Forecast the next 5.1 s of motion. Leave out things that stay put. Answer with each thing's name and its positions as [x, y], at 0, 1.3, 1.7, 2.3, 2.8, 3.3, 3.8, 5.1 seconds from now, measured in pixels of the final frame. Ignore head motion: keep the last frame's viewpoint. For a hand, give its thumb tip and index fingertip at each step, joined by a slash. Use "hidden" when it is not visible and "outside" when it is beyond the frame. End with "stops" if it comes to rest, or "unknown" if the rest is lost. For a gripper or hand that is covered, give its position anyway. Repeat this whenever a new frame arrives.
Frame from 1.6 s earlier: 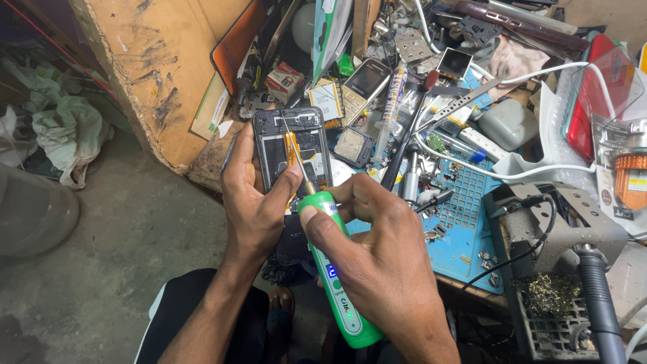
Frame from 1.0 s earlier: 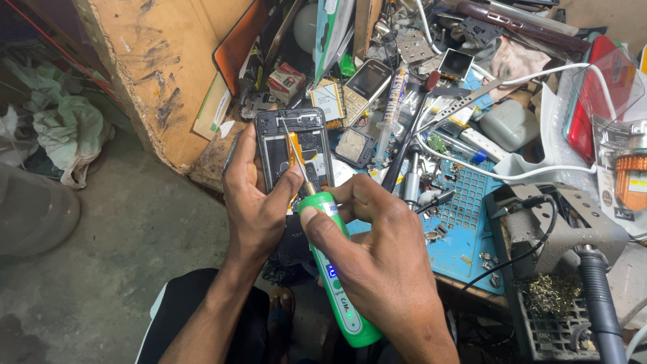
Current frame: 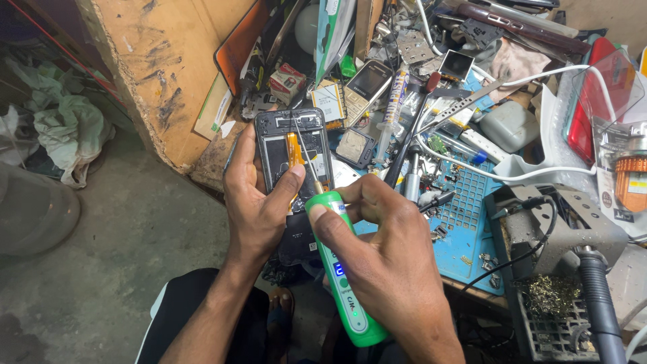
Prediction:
green electric glue remover tool: [344, 267] [330, 272] [350, 267] [340, 269] [332, 270] [351, 265] [348, 267] [340, 268]
right hand: [318, 210]/[331, 211] [301, 219]/[318, 216] [323, 211]/[335, 212] [319, 218]/[332, 210] [305, 215]/[323, 212] [331, 213]/[343, 206] [325, 214]/[339, 211] [311, 212]/[327, 209]

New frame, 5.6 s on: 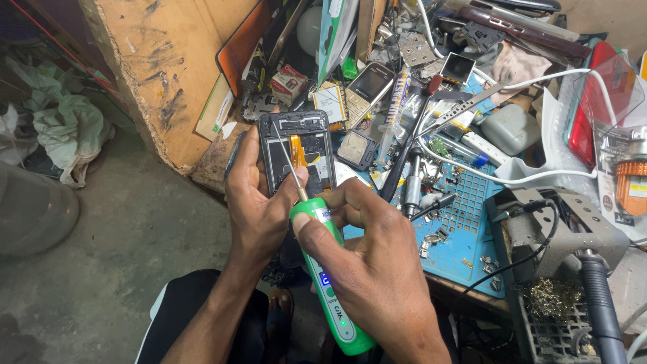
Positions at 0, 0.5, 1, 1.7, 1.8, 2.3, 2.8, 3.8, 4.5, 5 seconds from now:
black disassembled smartphone frame with orange flex cable: [301, 187] [303, 188] [303, 186] [295, 182] [295, 180] [292, 181] [293, 182] [323, 196] [367, 180] [369, 179]
green electric glue remover tool: [329, 274] [336, 273] [337, 272] [361, 258] [362, 261] [368, 271] [381, 291] [380, 240] [415, 230] [418, 229]
left hand: [306, 167]/[287, 121] [302, 167]/[281, 113] [308, 167]/[282, 113] [298, 160]/[285, 121] [298, 153]/[295, 139] [278, 138]/[289, 148] [283, 144]/[287, 159] [305, 154]/[324, 160] [281, 157]/[265, 139] [278, 157]/[257, 135]
right hand: [303, 220]/[317, 218] [308, 215]/[324, 213] [308, 216]/[323, 217] [329, 220]/[347, 198] [327, 225]/[347, 202] [326, 245]/[351, 215] [341, 260]/[363, 245] [339, 217]/[369, 179] [381, 197]/[418, 164] [382, 196]/[421, 163]

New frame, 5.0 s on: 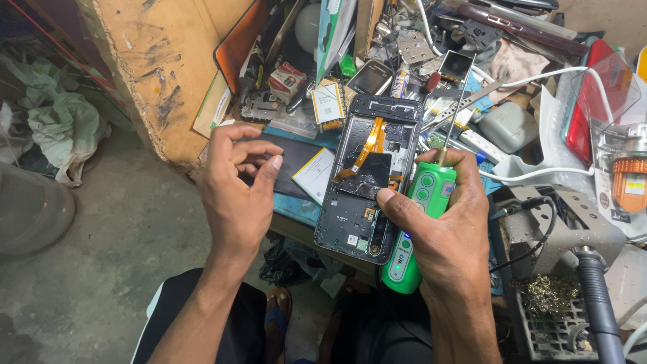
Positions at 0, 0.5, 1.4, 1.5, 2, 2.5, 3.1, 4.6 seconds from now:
black disassembled smartphone frame with orange flex cable: [369, 178] [371, 178] [320, 201] [313, 198] [297, 190] [297, 191] [291, 183] [296, 187]
green electric glue remover tool: [418, 227] [421, 228] [390, 241] [395, 237] [379, 238] [375, 242] [346, 265] [331, 272]
left hand: [278, 156]/[257, 134] [266, 137]/[227, 131] [312, 164]/[304, 120] [308, 160]/[297, 115] [290, 155]/[274, 112] [289, 155]/[277, 112] [266, 146]/[266, 113] [261, 146]/[273, 119]
right hand: [381, 194]/[421, 162] [387, 193]/[426, 161] [345, 217]/[370, 179] [359, 200]/[377, 176] [363, 204]/[362, 168] [367, 189]/[357, 180] [318, 219]/[335, 205] [300, 222]/[320, 208]

